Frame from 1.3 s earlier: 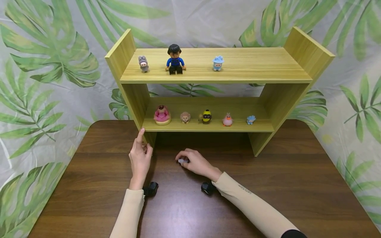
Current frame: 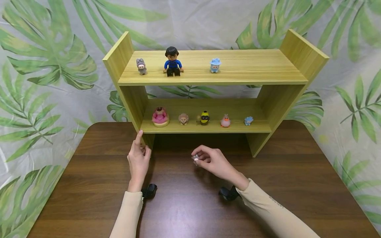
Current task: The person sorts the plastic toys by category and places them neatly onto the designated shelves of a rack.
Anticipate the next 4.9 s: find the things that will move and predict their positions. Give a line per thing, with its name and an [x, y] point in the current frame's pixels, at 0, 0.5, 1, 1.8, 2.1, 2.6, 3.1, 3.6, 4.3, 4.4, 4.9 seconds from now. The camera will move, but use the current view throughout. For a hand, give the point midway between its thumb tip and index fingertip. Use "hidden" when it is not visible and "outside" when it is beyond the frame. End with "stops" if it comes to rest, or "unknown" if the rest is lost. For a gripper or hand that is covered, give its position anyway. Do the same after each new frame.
small gray bunny figurine: [195, 159] [200, 155] [202, 151] [210, 140] [214, 136] [218, 131] [223, 125] [234, 111] [241, 102] [243, 99] [252, 83]
right hand: [196, 158] [200, 154] [202, 151] [210, 141] [214, 136] [219, 131] [225, 125] [235, 112] [244, 100] [245, 97] [254, 82]

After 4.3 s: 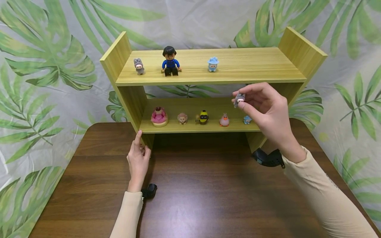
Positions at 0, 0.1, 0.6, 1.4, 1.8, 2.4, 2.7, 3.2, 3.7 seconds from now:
small gray bunny figurine: [239, 100] [241, 98] [250, 82] [255, 64] stops
right hand: [242, 98] [243, 96] [252, 81] [257, 62] [256, 60] [255, 61] [256, 60] [263, 58] [277, 69]

